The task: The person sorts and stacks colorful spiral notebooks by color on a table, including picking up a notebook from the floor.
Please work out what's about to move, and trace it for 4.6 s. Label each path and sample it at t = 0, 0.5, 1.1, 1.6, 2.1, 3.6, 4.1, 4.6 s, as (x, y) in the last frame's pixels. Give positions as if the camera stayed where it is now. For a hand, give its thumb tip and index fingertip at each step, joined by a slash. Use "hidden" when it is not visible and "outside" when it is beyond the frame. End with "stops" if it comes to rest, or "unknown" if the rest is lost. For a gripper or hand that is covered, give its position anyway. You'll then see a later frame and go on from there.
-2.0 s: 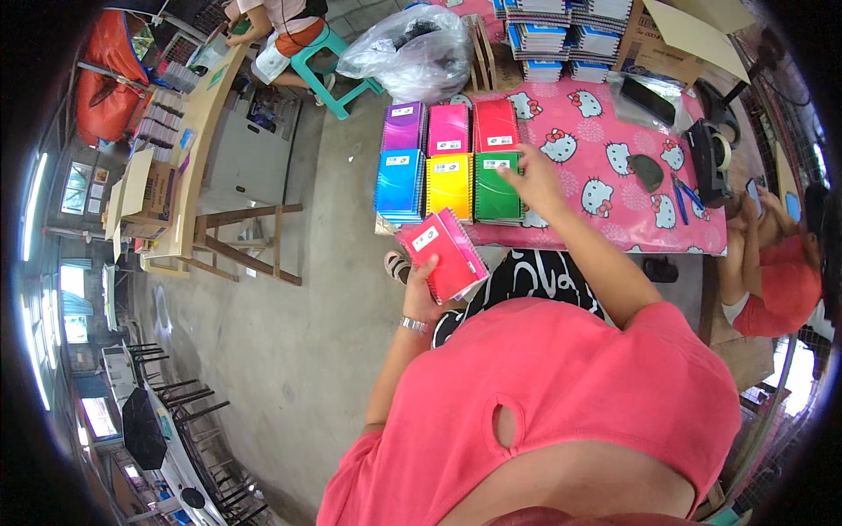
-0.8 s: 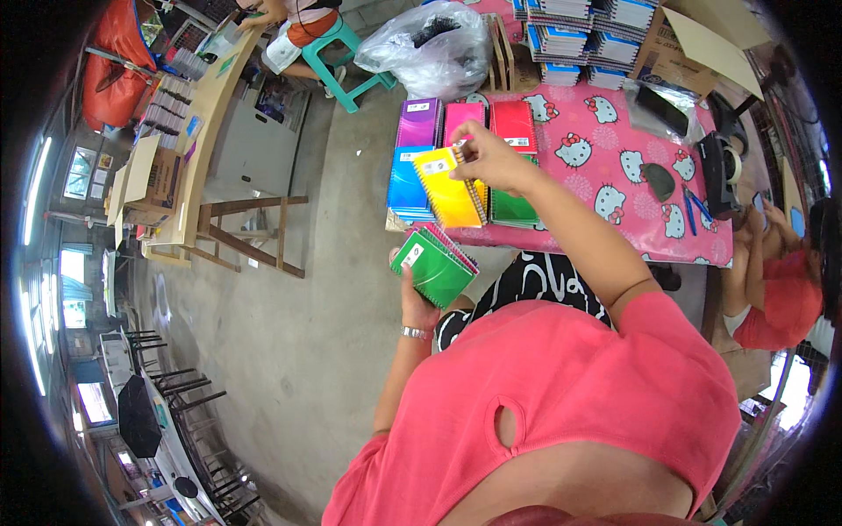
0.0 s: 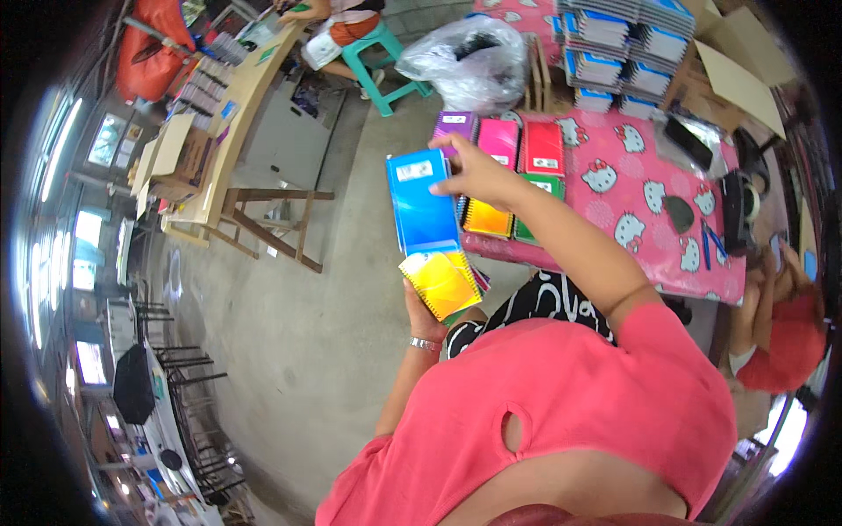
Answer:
stack of assorted spiral notebooks: (445, 284) (519, 229) (550, 192) (542, 197) (546, 161) (631, 135) stops
stack of assorted spiral notebooks: hidden hidden hidden hidden hidden (459, 130) (458, 130) (432, 231)
blue spiral notebook: (424, 201) (522, 232) hidden hidden hidden hidden hidden hidden
left hand: (403, 279)/(438, 263) (510, 234)/(499, 213) (549, 217)/(523, 164) (553, 225)/(513, 177) (554, 171)/(539, 143) (439, 236)/(436, 222) (419, 246)/(422, 236) (421, 231)/(422, 219)
right hand: (433, 194)/(436, 153) (531, 245)/(536, 182) (546, 226)/(560, 170) (538, 227)/(555, 178) (556, 189)/(569, 142) (577, 125)/(571, 129) (464, 121)/(479, 112) (443, 165)/(447, 149)

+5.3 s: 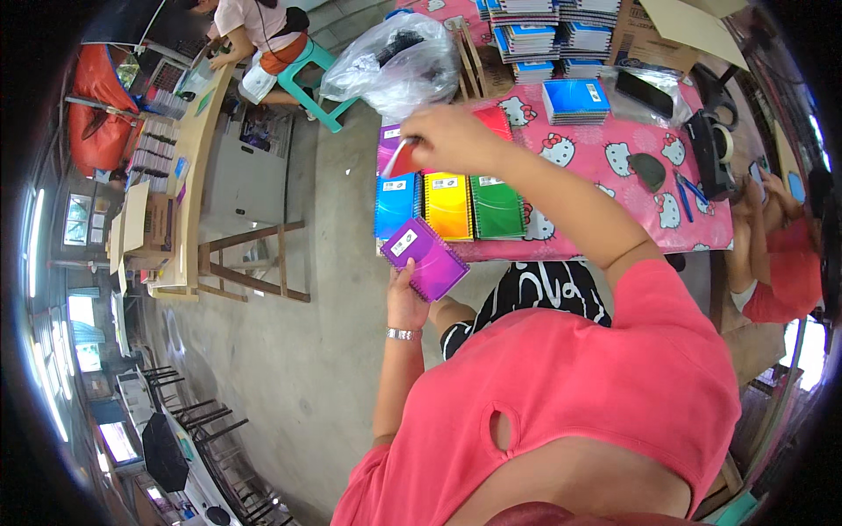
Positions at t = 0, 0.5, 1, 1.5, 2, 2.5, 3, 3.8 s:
stack of assorted spiral notebooks: (425, 259) (430, 255) (480, 284) (440, 277) (433, 297) (417, 305) (439, 297) (494, 193)
pink spiral notebook: (403, 158) (430, 254) hidden hidden hidden hidden hidden hidden
red spiral notebook: (493, 125) (491, 134) (474, 286) (434, 282) hidden hidden hidden hidden
green spiral notebook: (497, 206) (497, 206) (497, 206) (470, 220) (433, 307) hidden hidden hidden
yellow spiral notebook: (447, 206) (447, 206) (447, 206) (447, 206) (444, 206) (409, 310) hidden hidden
blue spiral notebook: (396, 204) (396, 204) (396, 204) (396, 204) (396, 204) (396, 205) (439, 290) hidden
left hand: (409, 260)/(414, 245) (419, 260)/(417, 245) (413, 269)/(463, 256) (415, 282)/(429, 268) (419, 297)/(426, 285) (393, 314)/(407, 297) (385, 300)/(420, 282) (499, 217)/(469, 170)
right hand: (419, 150)/(413, 137) (492, 138)/(506, 128) (462, 225)/(448, 206) (474, 208)/(475, 178) (456, 193)/(463, 169) (405, 206)/(418, 167) (445, 269)/(452, 220) (495, 223)/(502, 166)

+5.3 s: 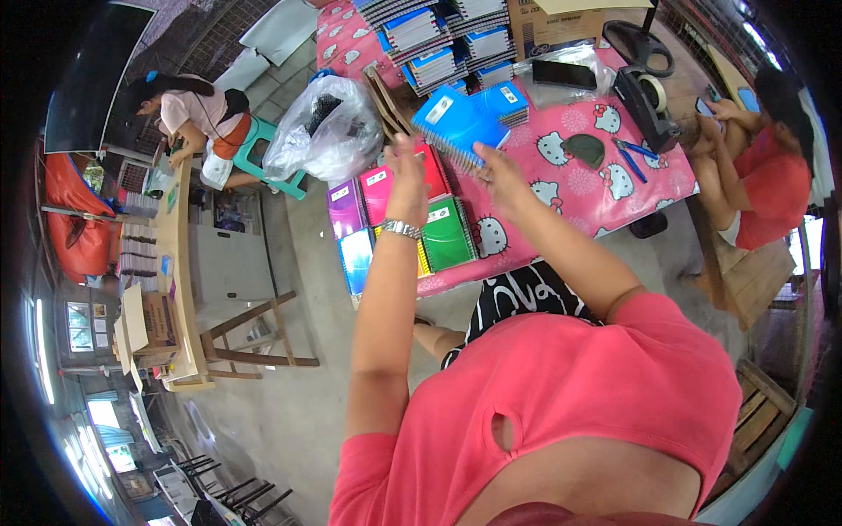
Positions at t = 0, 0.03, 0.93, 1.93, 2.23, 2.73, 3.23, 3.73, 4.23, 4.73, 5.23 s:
stack of assorted spiral notebooks: (459, 128) (464, 119) (488, 97) stops
stack of assorted spiral notebooks: hidden hidden (345, 207) (376, 306) (393, 314) (395, 305) (424, 309) (414, 302) (418, 315) (446, 337) (426, 329)
pink spiral notebook: (378, 193) (378, 193) (378, 193) (378, 193) (384, 194) (348, 227) (420, 313) hidden hidden hidden hidden
red spiral notebook: (413, 181) (413, 181) (413, 181) (413, 181) (413, 181) (413, 181) (426, 171) (408, 305) (412, 318) hidden hidden
green spiral notebook: (446, 234) (446, 234) (446, 234) (446, 234) (446, 234) (446, 234) (446, 234) (446, 234) (418, 221) (436, 349) (422, 336)
yellow spiral notebook: (393, 251) (393, 251) (393, 251) (393, 251) (393, 251) (393, 251) (393, 251) (393, 251) (393, 251) (393, 251) (381, 233)
left hand: (400, 142)/(394, 149) (388, 141)/(388, 148) (332, 290)/(338, 279) (359, 312)/(366, 298) (373, 320)/(380, 306) (373, 313)/(381, 297) (412, 314)/(409, 302) (374, 318)/(390, 296) (401, 323)/(406, 308) (393, 333)/(404, 316) (397, 333)/(413, 321)
right hand: (475, 149)/(473, 151) (478, 140)/(475, 145) (368, 195)/(377, 175) (374, 173)/(381, 156) (389, 181)/(397, 160) (350, 219)/(321, 203) (435, 175)/(452, 159) (411, 245)/(407, 203) (422, 204)/(417, 188) (397, 341)/(373, 349) (383, 224)/(380, 200)

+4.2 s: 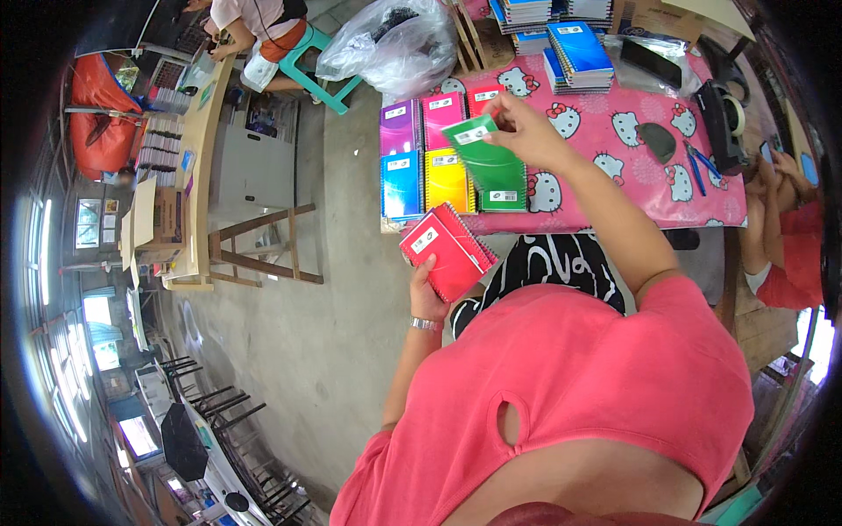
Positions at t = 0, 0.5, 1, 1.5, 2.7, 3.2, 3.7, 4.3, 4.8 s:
stack of assorted spiral notebooks: (447, 252) (470, 282) (451, 269) (438, 285) (489, 170) (490, 174) (490, 170) (510, 104) (582, 33)
green spiral notebook: (484, 151) (459, 293) (446, 275) hidden hidden hidden hidden hidden hidden
yellow spiral notebook: (446, 180) (446, 180) (440, 154) (428, 294) hidden hidden hidden hidden hidden
blue spiral notebook: (400, 184) (400, 184) (400, 184) (403, 183) (494, 189) hidden hidden hidden hidden
left hand: (430, 256)/(438, 242) (418, 265)/(433, 250) (422, 266)/(441, 257) (418, 292)/(428, 276) (498, 195)/(462, 165) (507, 197)/(474, 166) (504, 198)/(468, 163) (486, 151)/(433, 99) (435, 204)/(404, 178)
right hand: (488, 137)/(487, 119) (425, 275)/(395, 277) (439, 147)/(441, 122) (410, 174)/(421, 147) (508, 199)/(503, 139) (500, 203)/(503, 150) (513, 204)/(504, 141) (517, 107)/(524, 73) (597, 24)/(599, 37)

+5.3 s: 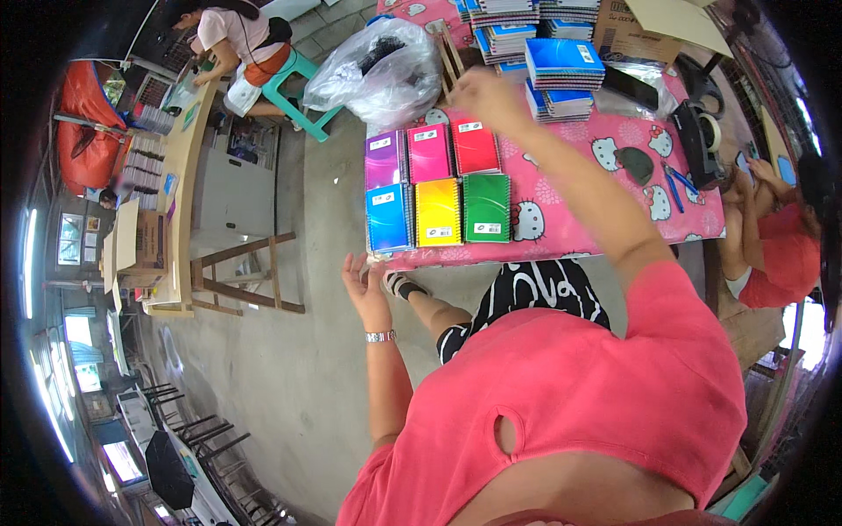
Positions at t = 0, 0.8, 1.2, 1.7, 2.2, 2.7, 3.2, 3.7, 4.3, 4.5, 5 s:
stack of assorted spiral notebooks: (384, 158) (388, 155) (357, 196) (411, 260) (443, 256) (443, 270) (446, 264) (439, 268) (451, 292) (466, 305) (426, 279)
pink spiral notebook: (429, 153) (429, 153) (429, 153) (435, 137) (441, 258) (447, 272) (451, 265) hidden hidden hidden hidden
red spiral notebook: (475, 146) (475, 146) (475, 146) (475, 146) (475, 146) (478, 141) (470, 130) (424, 259) (436, 288) (460, 308) (423, 281)
green spiral notebook: (487, 208) (487, 208) (487, 208) (487, 208) (487, 208) (487, 208) (487, 208) (491, 208) (494, 208) (494, 208) (431, 231)
left hand: (376, 266)/(353, 254) (367, 256)/(358, 243) (351, 249)/(340, 236) (399, 262)/(401, 250) (432, 257)/(434, 243) (434, 268)/(431, 258) (416, 262)/(434, 248) (418, 277)/(430, 262) (431, 301)/(440, 280) (456, 311)/(458, 296) (383, 288)/(415, 257)
right hand: (453, 96)/(461, 93) (401, 135)/(411, 121) (357, 180)/(354, 159) (428, 124)/(429, 104) (424, 195)/(409, 169) (480, 135)/(497, 120) (475, 128)/(489, 102) (484, 202)/(465, 176) (501, 200)/(472, 179) (499, 198)/(474, 177) (442, 228)/(444, 188)

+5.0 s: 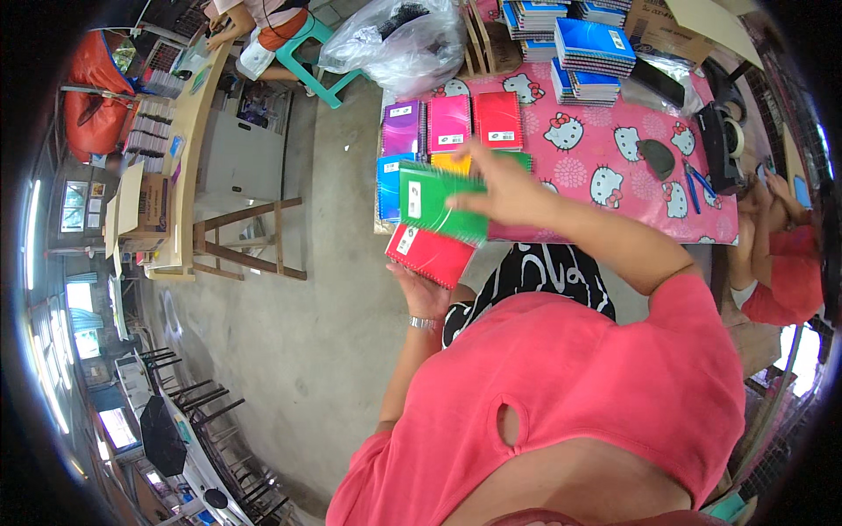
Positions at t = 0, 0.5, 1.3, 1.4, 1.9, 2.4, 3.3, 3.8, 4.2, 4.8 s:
stack of assorted spiral notebooks: (432, 254) (426, 262) (417, 269) (421, 272) (421, 277) (428, 272) (495, 175) (496, 180) (498, 184) (501, 175)
green spiral notebook: (443, 203) (423, 264) (415, 270) (419, 275) hidden hidden hidden hidden hidden hidden
yellow spiral notebook: (451, 163) (455, 189) (419, 210) (410, 233) (420, 290) (445, 298) hidden hidden hidden hidden
blue spiral notebook: (391, 185) (391, 185) (391, 185) (391, 185) (397, 187) (426, 247) hidden hidden hidden hidden
left hand: (387, 260)/(422, 231) (397, 274)/(416, 253) (383, 283)/(406, 265) (374, 288)/(405, 261) (397, 290)/(405, 268) (371, 286)/(405, 253) (484, 204)/(465, 156) (496, 208)/(467, 171) (503, 211)/(490, 182) (507, 200)/(492, 170)
right hand: (453, 201)/(457, 160) (458, 187)/(433, 168) (451, 213)/(426, 192) (428, 232)/(410, 194) (402, 186)/(423, 166) (422, 237)/(430, 186) (503, 208)/(509, 144) (502, 210)/(515, 152) (512, 219)/(515, 155) (520, 205)/(518, 154)

